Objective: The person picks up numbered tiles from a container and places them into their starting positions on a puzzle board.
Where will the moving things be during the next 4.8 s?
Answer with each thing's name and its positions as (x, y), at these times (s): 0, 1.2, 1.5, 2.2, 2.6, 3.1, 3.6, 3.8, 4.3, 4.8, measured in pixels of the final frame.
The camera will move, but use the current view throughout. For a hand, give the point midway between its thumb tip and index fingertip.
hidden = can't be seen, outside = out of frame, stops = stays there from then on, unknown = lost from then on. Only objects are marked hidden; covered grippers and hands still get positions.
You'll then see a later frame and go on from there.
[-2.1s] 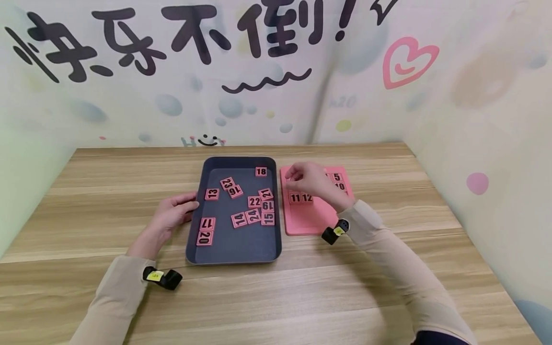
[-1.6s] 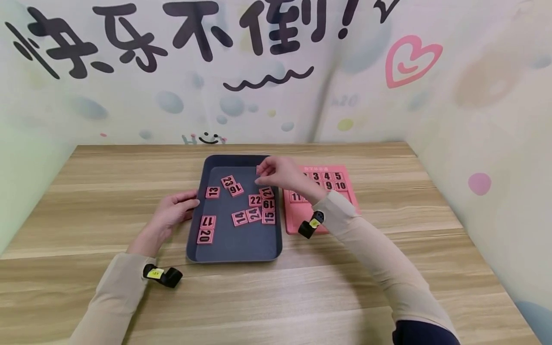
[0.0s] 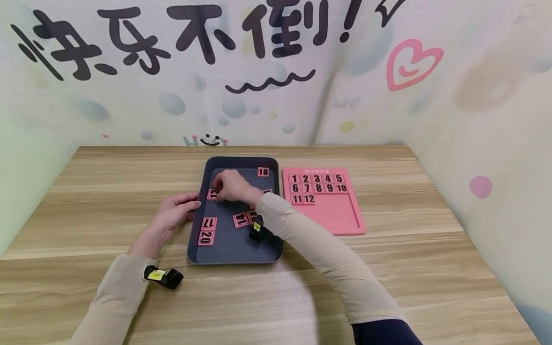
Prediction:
pink number tile 13: (214, 194) (241, 184) (262, 185) (309, 188) (322, 196) (330, 200) (327, 199) (323, 199) stops
right hand: (214, 194) (241, 185) (263, 186) (308, 192) (322, 200) (328, 205) (325, 205) (323, 205) (324, 204) (322, 192)

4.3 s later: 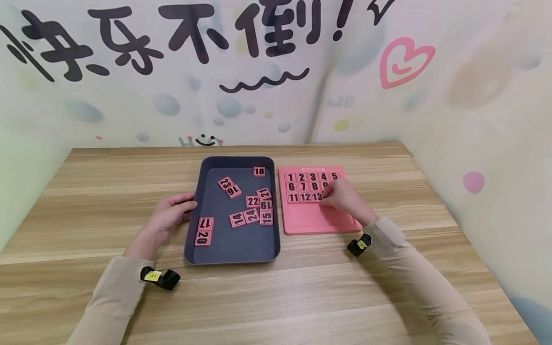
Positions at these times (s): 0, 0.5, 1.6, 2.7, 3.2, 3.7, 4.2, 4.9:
pink number tile 14: (237, 219) (237, 219) (237, 219) (237, 219) (237, 219) (236, 219) (249, 204) (297, 194)
right hand: (320, 202) (317, 191) (261, 174) (238, 205) (236, 218) (235, 219) (250, 205) (297, 198)

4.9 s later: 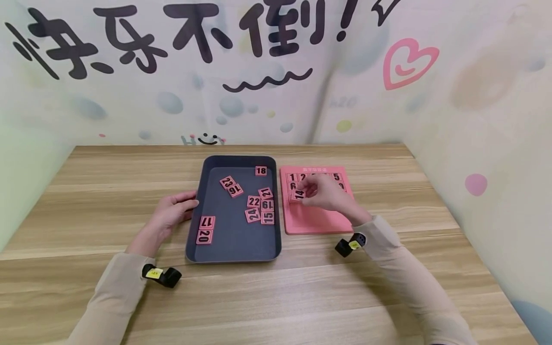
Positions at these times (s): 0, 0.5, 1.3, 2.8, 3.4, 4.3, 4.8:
pink number tile 14: (298, 194) (328, 198) (336, 201) (329, 196) stops
right hand: (299, 198) (327, 202) (334, 205) (317, 189) (282, 183) (264, 198) (259, 213)

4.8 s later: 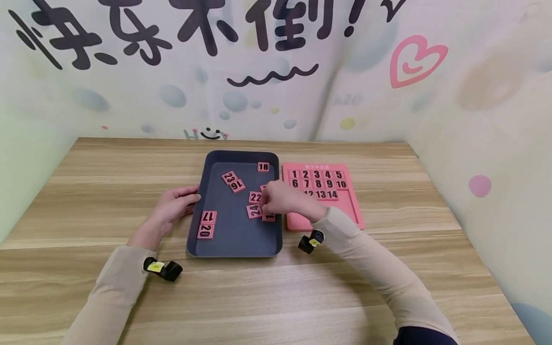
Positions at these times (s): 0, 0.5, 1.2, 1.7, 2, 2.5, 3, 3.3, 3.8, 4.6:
pink number tile 15: (268, 216) (255, 213) (246, 213) (246, 213) (245, 212) (249, 208) (266, 201) (281, 197) (316, 192) (348, 194)
pink number tile 24: (254, 211) (241, 210) (232, 211) stops
right hand: (261, 209) (252, 208) (243, 206) (245, 214) (247, 215) (252, 209) (269, 202) (285, 199) (317, 197) (346, 199)

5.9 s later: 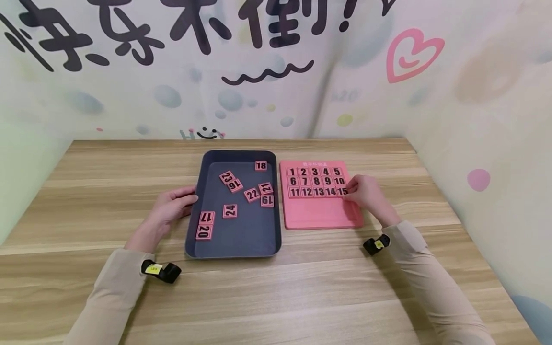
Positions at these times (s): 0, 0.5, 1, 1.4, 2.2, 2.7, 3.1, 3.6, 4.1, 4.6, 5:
right hand: (344, 194) (330, 182) (293, 176) (267, 183) (253, 192) (252, 189) (246, 189) (250, 174) (248, 161) (231, 164) (229, 172)

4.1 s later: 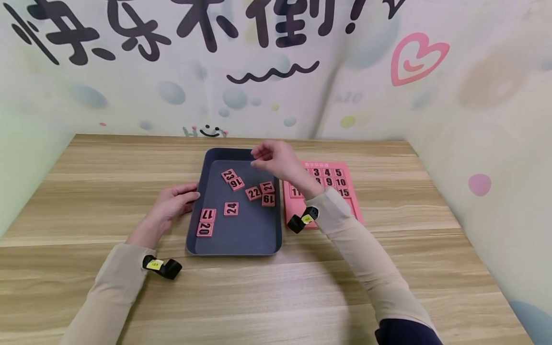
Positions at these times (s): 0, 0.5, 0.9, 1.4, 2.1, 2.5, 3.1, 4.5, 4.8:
pink number tile 16: (236, 183) (236, 183) (236, 183) (235, 184) (236, 186) (238, 177) (257, 177) (305, 207) (305, 207)
right hand: (251, 160) (234, 162) (231, 170) (236, 182) (236, 186) (238, 179) (256, 180) (301, 211) (300, 212)

